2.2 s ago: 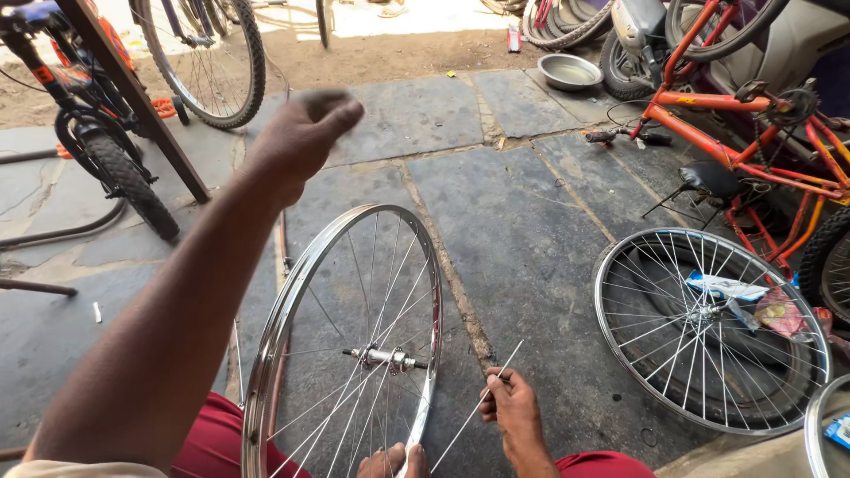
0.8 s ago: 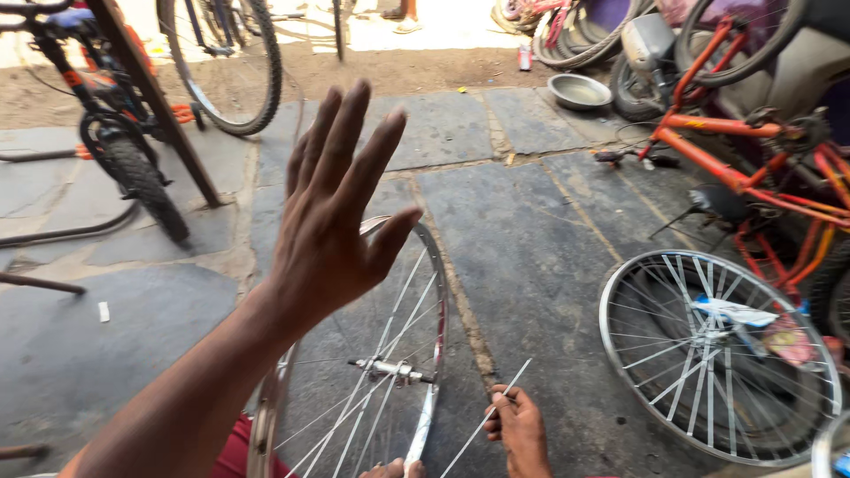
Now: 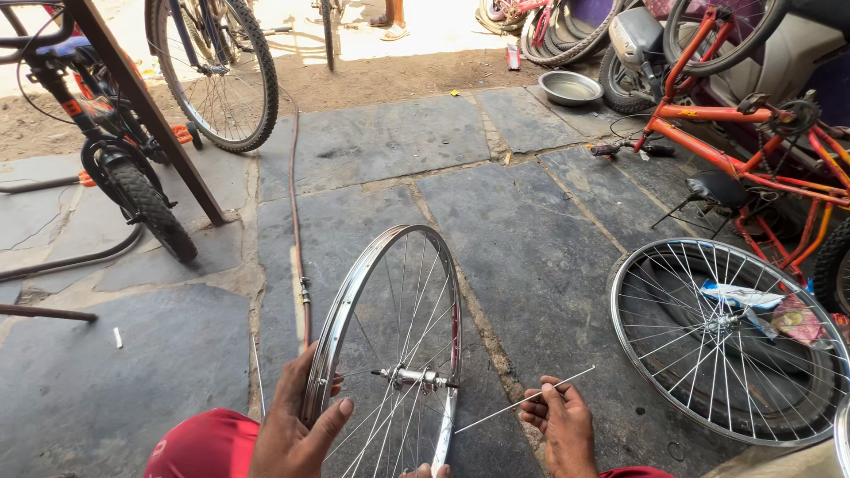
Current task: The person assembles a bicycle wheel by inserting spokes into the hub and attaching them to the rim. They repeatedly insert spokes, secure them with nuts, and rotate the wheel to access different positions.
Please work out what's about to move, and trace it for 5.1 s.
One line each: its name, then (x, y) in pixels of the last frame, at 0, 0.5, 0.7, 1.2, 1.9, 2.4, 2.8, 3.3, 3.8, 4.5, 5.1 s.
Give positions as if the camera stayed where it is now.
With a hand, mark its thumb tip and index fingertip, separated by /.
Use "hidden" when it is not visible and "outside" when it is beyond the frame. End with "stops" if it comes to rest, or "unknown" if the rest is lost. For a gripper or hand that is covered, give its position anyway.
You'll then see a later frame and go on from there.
partly laced chrome bicycle wheel: (392, 369) (395, 365) (393, 371) (388, 371) (390, 366) (392, 369) (391, 368) (397, 367) (398, 360) (388, 374) (372, 385)
thin steel spoke: (526, 400) (522, 397) (497, 396) (497, 234) (481, 252) (505, 213) (523, 272) (710, 175) (518, 404) (520, 404) (499, 402)
left hand: (345, 402)/(319, 348) (351, 445)/(331, 376) (348, 437)/(342, 357) (348, 379)/(333, 328) (343, 377)/(331, 322) (346, 381)/(337, 326) (347, 386)/(340, 329) (365, 385)/(356, 330) (367, 381)/(356, 326) (346, 390)/(336, 333) (290, 418)/(290, 352)
right hand: (550, 388)/(543, 382) (522, 360)/(511, 355) (489, 354)/(478, 352) (497, 220)/(476, 215) (468, 218)/(453, 220) (508, 182)/(496, 173) (524, 246)/(512, 246) (737, 174)/(704, 176) (534, 395)/(531, 392) (532, 399)/(530, 397) (501, 396)/(503, 395)

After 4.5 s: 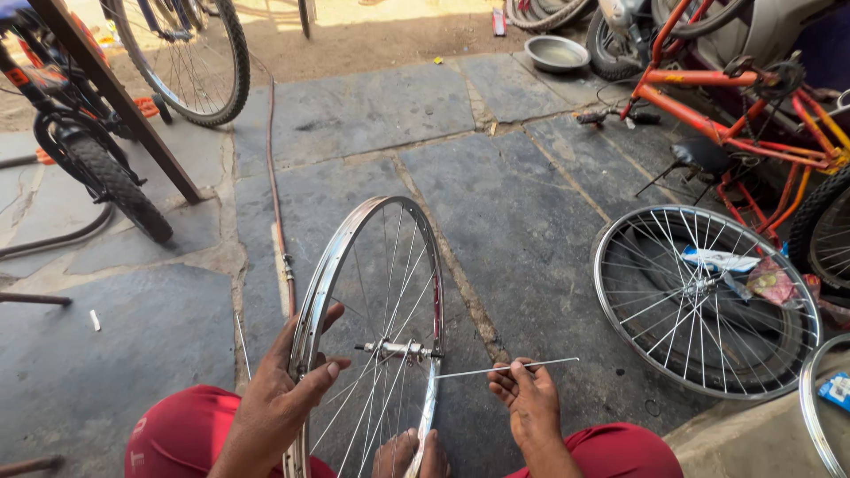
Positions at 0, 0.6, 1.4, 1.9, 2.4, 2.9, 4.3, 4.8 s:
partly laced chrome bicycle wheel: (376, 345) (357, 357) (357, 368) (380, 374) (376, 361) (376, 365) (393, 357) hidden
thin steel spoke: (507, 368) (488, 367) (437, 374) (409, 366) (355, 347) (391, 312) (343, 352) hidden
left hand: (333, 362)/(321, 306) (277, 393)/(273, 328) (288, 406)/(282, 332) (246, 431)/(302, 404) (341, 332)/(350, 336) (371, 265)/(399, 256) (283, 358)/(304, 341) unknown
right hand: (520, 363)/(517, 361) (489, 361)/(491, 360) (476, 378)/(460, 376) (437, 374)/(425, 362) (424, 366)/(419, 356) (400, 345)/(408, 338) (469, 407)/(483, 386) outside

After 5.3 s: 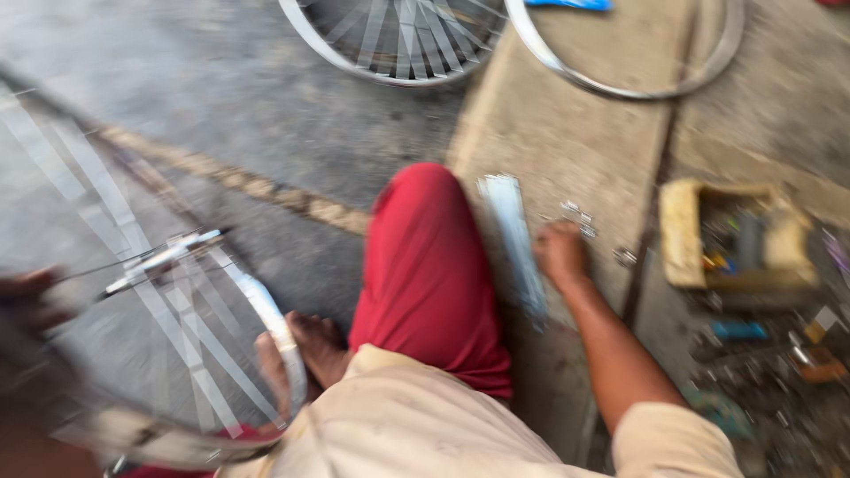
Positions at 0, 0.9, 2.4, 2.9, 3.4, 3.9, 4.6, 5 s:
partly laced chrome bicycle wheel: hidden (91, 298) (112, 294) (91, 308) (64, 321) (60, 316) (84, 325) (61, 336)
right hand: (547, 242)/(543, 239) outside outside (6, 299)/outside (7, 309)/outside (57, 323)/outside (43, 324)/outside (30, 337)/outside

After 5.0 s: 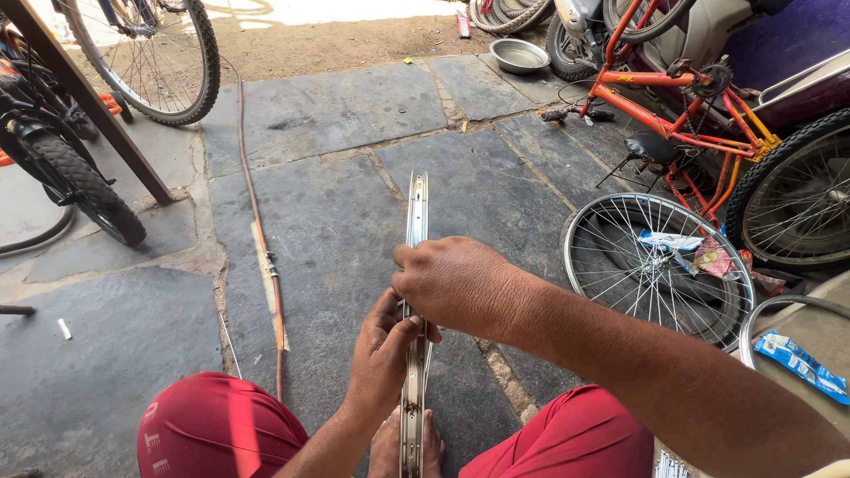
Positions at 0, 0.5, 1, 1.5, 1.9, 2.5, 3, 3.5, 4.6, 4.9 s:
partly laced chrome bicycle wheel: (416, 325) (418, 323) (420, 321) (420, 319) (422, 316) (415, 314) (410, 321) (410, 326) (406, 307) (405, 297)
left hand: (418, 317)/(422, 292) (418, 314)/(419, 288) (417, 325)/(410, 287) (409, 324)/(425, 316) (407, 303)/(409, 283) (395, 292)/(401, 284) (395, 290)/(403, 282) (398, 291)/(408, 282) (406, 279)/(424, 270) (407, 280)/(425, 268)
right hand: (431, 318)/(422, 288) (431, 316)/(423, 287) (428, 301)/(422, 281) (429, 293)/(429, 278) (424, 295)/(425, 277) (414, 301)/(408, 282) (414, 300)/(404, 281) (415, 295)/(401, 279) (405, 301)/(394, 277) (408, 300)/(406, 276)

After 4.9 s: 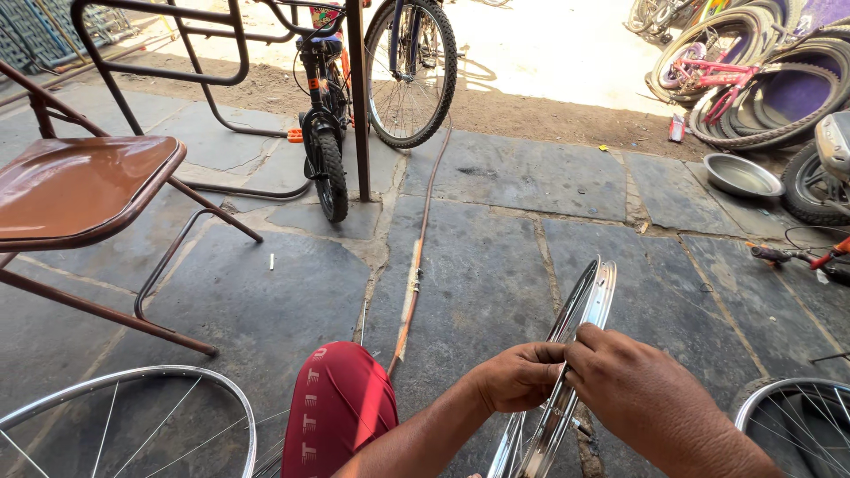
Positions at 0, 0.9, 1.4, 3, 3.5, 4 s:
partly laced chrome bicycle wheel: (558, 378) (546, 384) (547, 390) hidden hidden (541, 397)
left hand: (563, 363)/(583, 360) (546, 405)/(531, 344) (547, 396)/(553, 328) unknown
right hand: (567, 384)/(571, 360) (565, 409)/(566, 409) (575, 422)/(575, 424) outside outside outside

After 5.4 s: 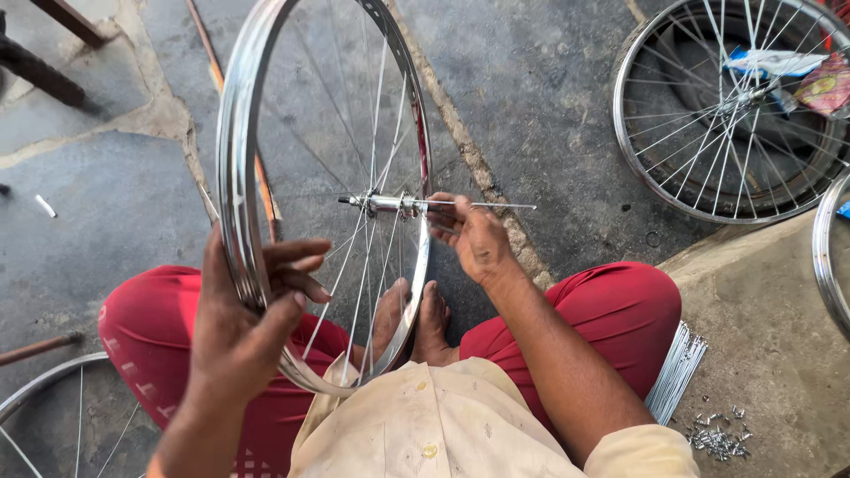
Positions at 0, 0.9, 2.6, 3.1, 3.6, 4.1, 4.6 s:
partly laced chrome bicycle wheel: (339, 197) (361, 200) (377, 196) (387, 190) (395, 184) (465, 198) (452, 195)
thin steel spoke: (465, 203) (315, 188) (325, 208) (337, 188) (348, 169) hidden hidden
left hand: (300, 289)/(254, 204) (270, 168)/(271, 168) (275, 233)/(305, 220) unknown
right hand: (459, 197)/(438, 197) (419, 224)/(414, 197) (406, 225)/(428, 184) (679, 423)/(685, 415) (701, 394)/(706, 392) (528, 143)/(536, 128) (486, 120)/(504, 110)

